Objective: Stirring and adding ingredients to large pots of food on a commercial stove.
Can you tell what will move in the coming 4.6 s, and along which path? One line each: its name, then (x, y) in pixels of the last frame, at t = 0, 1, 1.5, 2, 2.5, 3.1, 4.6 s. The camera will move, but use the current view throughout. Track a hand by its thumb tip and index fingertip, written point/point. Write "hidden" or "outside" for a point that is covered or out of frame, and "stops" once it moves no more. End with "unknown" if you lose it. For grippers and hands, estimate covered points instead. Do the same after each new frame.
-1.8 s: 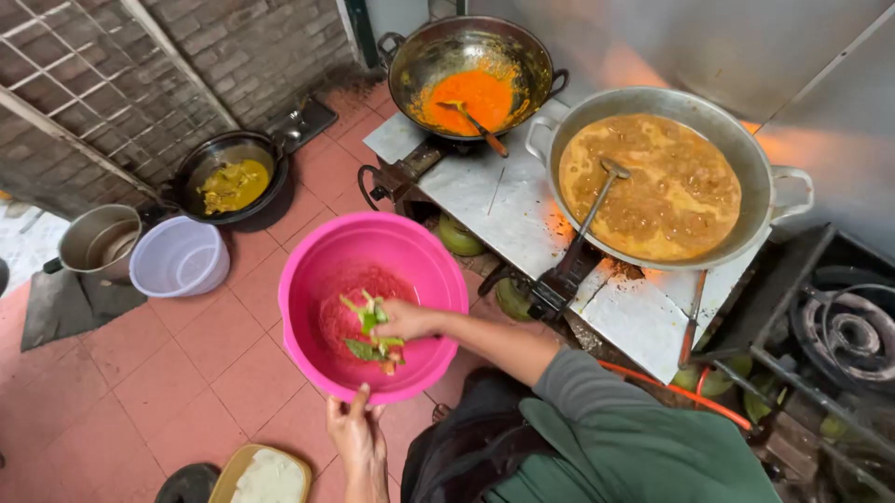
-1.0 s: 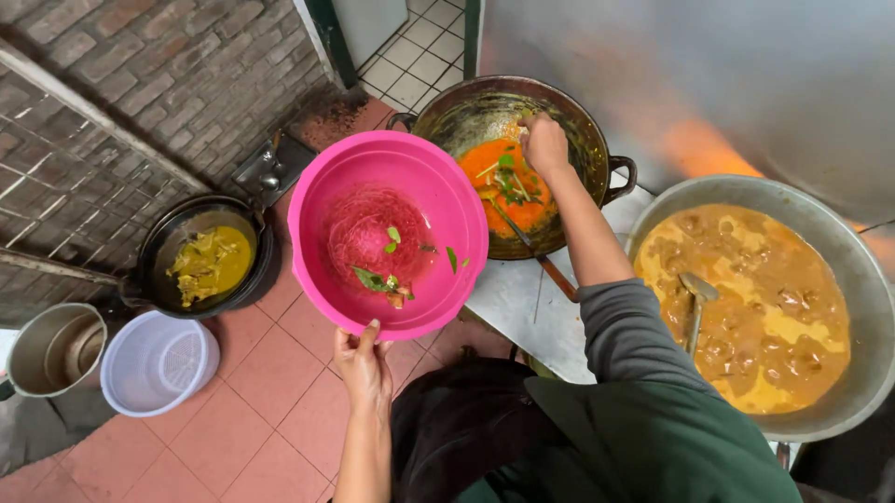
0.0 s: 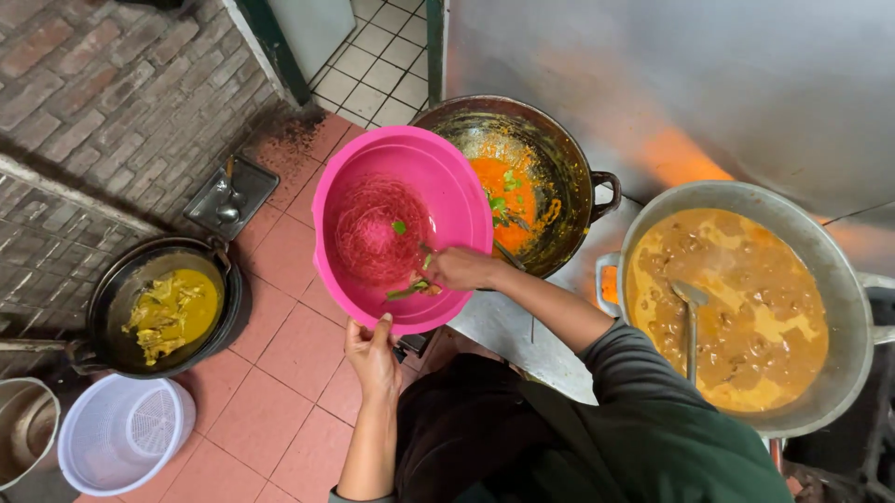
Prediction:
pink plastic basin: (401, 229) (392, 222) (382, 228) (376, 224) (360, 211) (302, 224) (270, 242)
sauce-coated spatula with wooden handle: (510, 257) (510, 257) (510, 257) (510, 257) (510, 257) (530, 264) (605, 176)
small bunch of leaves and spice pieces: (420, 282) (414, 276) (467, 243) (503, 208) stops
left hand: (385, 315)/(374, 312) (385, 310)/(373, 310) (378, 308)/(370, 315) (375, 308)/(363, 304) (352, 298)/(338, 296) (292, 302)/(276, 293) (285, 322)/(269, 312)
right hand: (442, 281)/(433, 283) (402, 283)/(402, 273) (464, 237)/(458, 224) (473, 234)/(475, 227) (473, 243)/(448, 220) (569, 299)/(572, 292) (618, 160)/(620, 159)

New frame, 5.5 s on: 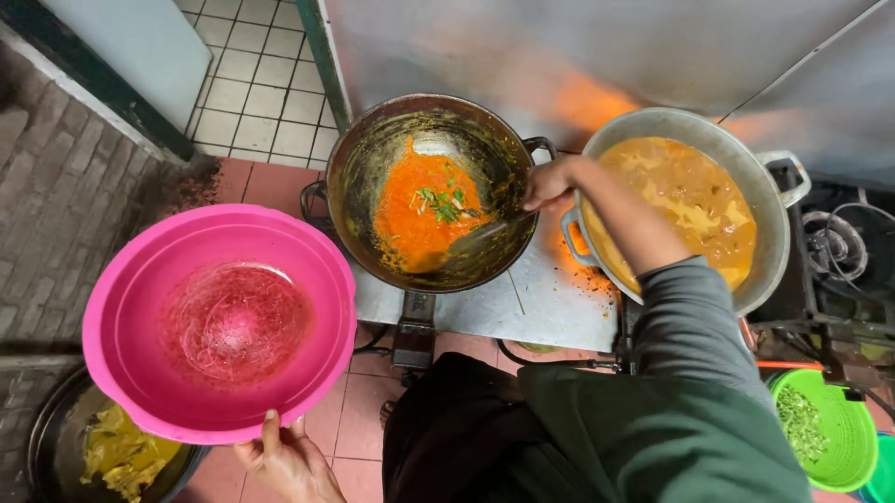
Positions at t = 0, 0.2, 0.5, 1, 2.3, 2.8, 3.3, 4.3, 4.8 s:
pink plastic basin: (220, 324) (217, 326) (218, 327) (218, 323) hidden hidden (244, 296) (239, 306) (227, 309)
sauce-coated spatula with wooden handle: (509, 221) (502, 226) (465, 230) (442, 248) (556, 234) (515, 225) (545, 259) (526, 223) (538, 194)
right hand: (525, 210)/(549, 209) (541, 202)/(559, 204) (507, 221)/(524, 227) (479, 256)/(465, 248) (565, 230)/(568, 233) (515, 237)/(518, 247) (575, 291)/(572, 278) (551, 255)/(545, 243) (582, 203)/(578, 201)

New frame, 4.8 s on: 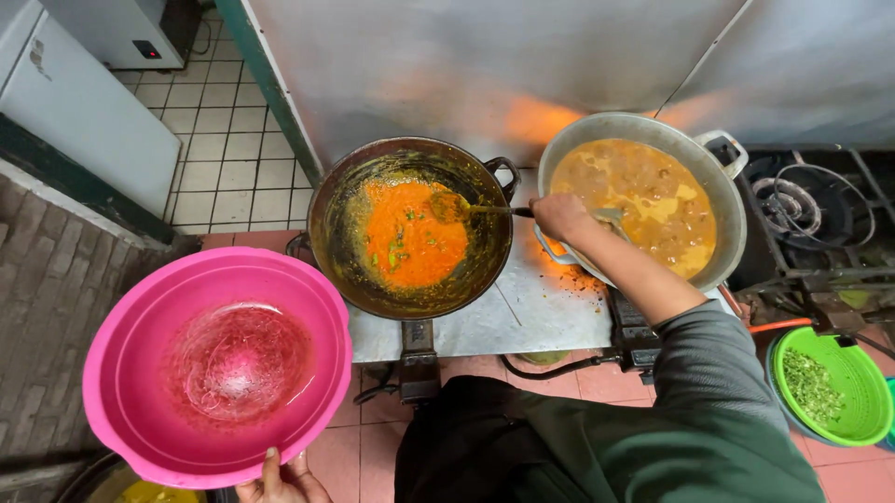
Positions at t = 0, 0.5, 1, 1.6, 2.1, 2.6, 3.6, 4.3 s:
pink plastic basin: (218, 367) (221, 370) (215, 369) (196, 314) (206, 307) (205, 315) (226, 301) (222, 319)
sauce-coated spatula with wooden handle: (498, 210) (464, 188) (502, 232) (442, 221) (475, 200) (457, 273) (472, 266) (468, 262)
left hand: (272, 445)/(239, 439) (305, 439)/(280, 444) (275, 444)/(240, 443) (222, 401)/(195, 390) (220, 395)/(198, 379) (228, 403)/(205, 389) (242, 390)/(226, 380) (241, 406)/(221, 394)
right hand: (542, 212)/(538, 210) (486, 191)/(491, 194) (528, 199)/(528, 201) (468, 231)/(472, 233) (489, 220)/(495, 222) (465, 277)/(489, 278) (497, 296)/(499, 285) (499, 291)/(498, 275)

